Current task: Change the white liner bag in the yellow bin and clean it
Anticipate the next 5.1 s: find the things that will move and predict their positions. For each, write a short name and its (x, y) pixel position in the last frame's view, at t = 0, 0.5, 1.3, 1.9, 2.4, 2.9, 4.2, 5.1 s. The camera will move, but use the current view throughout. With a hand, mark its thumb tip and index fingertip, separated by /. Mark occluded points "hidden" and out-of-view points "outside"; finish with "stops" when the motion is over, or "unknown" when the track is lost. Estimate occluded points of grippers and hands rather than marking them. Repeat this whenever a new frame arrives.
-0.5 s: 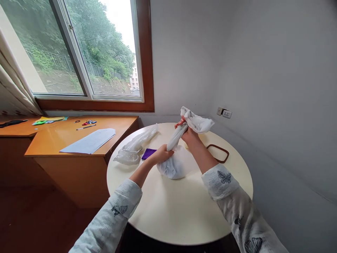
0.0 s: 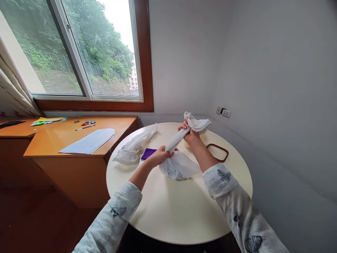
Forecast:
filled white liner bag: (178, 155) (176, 150) (174, 149) (174, 143) (174, 142) (173, 150) (175, 178) (174, 167)
left hand: (172, 158)/(176, 154) (165, 150)/(165, 149) (167, 158)/(171, 144) (166, 153)/(175, 146) (172, 140)/(166, 130) (174, 133)/(168, 126) (177, 152)/(181, 157) unknown
right hand: (187, 117)/(189, 122) (192, 122)/(195, 126) (193, 121)/(198, 126) (192, 119)/(198, 123) (193, 137)/(197, 137) (175, 156)/(172, 154) unknown

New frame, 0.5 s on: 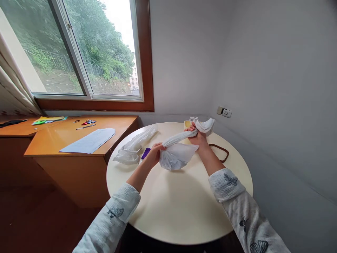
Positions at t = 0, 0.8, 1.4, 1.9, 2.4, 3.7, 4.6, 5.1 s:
filled white liner bag: (177, 150) (175, 149) (175, 143) (175, 142) (173, 150) (176, 178) (175, 167) (174, 160)
left hand: (166, 150)/(166, 149) (167, 158)/(172, 145) (167, 153)/(176, 146) (173, 140)/(166, 130) (175, 133)/(169, 126) (178, 152)/(182, 157) unknown
right hand: (194, 122)/(197, 126) (195, 121)/(199, 126) (193, 119)/(199, 123) (195, 137)/(198, 137) (176, 156)/(173, 154) unknown

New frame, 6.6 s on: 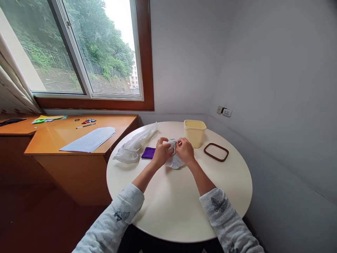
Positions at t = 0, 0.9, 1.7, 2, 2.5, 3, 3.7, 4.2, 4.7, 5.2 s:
filled white liner bag: (174, 157) (174, 158) (175, 158) (174, 156) (174, 159) (175, 150) (166, 142) (173, 128) (177, 120) (179, 117)
left hand: (172, 149)/(171, 153) (175, 145)/(175, 147) (173, 142)/(172, 143) (169, 140)/(172, 142) (174, 142)/(175, 138) (170, 152)/(163, 140) (159, 143)/(159, 143) unknown
right hand: (177, 144)/(176, 145) (179, 147)/(179, 150) (178, 149)/(178, 152) (177, 148)/(177, 151) (167, 155)/(166, 148) (176, 143)/(175, 142) (178, 146)/(176, 141) (183, 147)/(180, 145) (184, 140)/(180, 139) (183, 139)/(179, 138)

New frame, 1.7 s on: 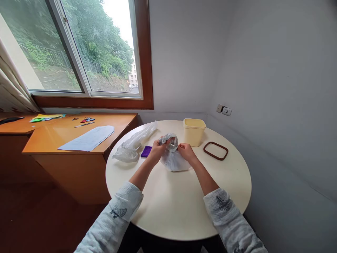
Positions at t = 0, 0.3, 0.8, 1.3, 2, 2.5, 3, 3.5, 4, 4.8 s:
filled white liner bag: (174, 156) (173, 154) (173, 157) (175, 149) (166, 140) (171, 131) (175, 126) (178, 123) stops
purple cloth: (146, 151) (146, 151) (146, 151) (146, 151) (146, 151) (146, 151) (146, 151) (146, 151) (146, 151) (163, 120)
left hand: (172, 140)/(171, 141) (168, 138)/(172, 141) (173, 140)/(174, 136) (169, 150)/(162, 138) (158, 141)/(158, 141) unknown
right hand: (178, 147)/(177, 150) (176, 147)/(176, 149) (167, 154)/(165, 146) (175, 141)/(175, 141) (177, 144)/(176, 140) (183, 146)/(180, 143) (183, 139)/(179, 138) (183, 137)/(179, 136) (181, 138)/(177, 137) (194, 121)/(194, 120)

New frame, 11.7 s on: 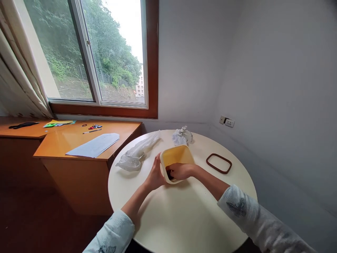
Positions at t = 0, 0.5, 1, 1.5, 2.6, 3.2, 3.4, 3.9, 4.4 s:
yellow plastic bin: (177, 164) (180, 164) (181, 165) (180, 164) (174, 155) (176, 158) (176, 158) (178, 160) (179, 161)
purple cloth: (170, 174) (178, 179) (172, 175) (178, 176) (165, 164) (177, 171) (179, 167) (170, 165) (170, 163)
left hand: (175, 181)/(165, 152) (177, 181)/(168, 152) (176, 181)/(169, 153) (178, 180)/(169, 152) (169, 166)/(158, 150) (176, 175)/(161, 150) (176, 176)/(162, 150) (178, 179)/(164, 151) (177, 178)/(166, 152)
right hand: (173, 175)/(168, 178) (180, 175)/(182, 181) (173, 178)/(173, 180) (179, 178)/(182, 182) (164, 168)/(164, 167) (177, 176)/(172, 176) (181, 171)/(180, 172) (169, 178)/(166, 175) (171, 174)/(169, 170)

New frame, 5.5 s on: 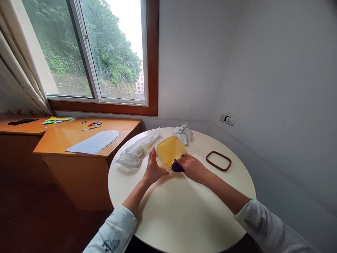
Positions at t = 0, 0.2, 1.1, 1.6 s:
purple cloth: (177, 167) (177, 167) (162, 162) (173, 163)
left hand: (172, 169)/(157, 146) (172, 170)/(158, 146) (166, 164)/(155, 149) (172, 173)/(161, 149)
right hand: (182, 166)/(176, 165) (182, 166)/(177, 166) (160, 168)/(161, 168) (178, 171)/(177, 168)

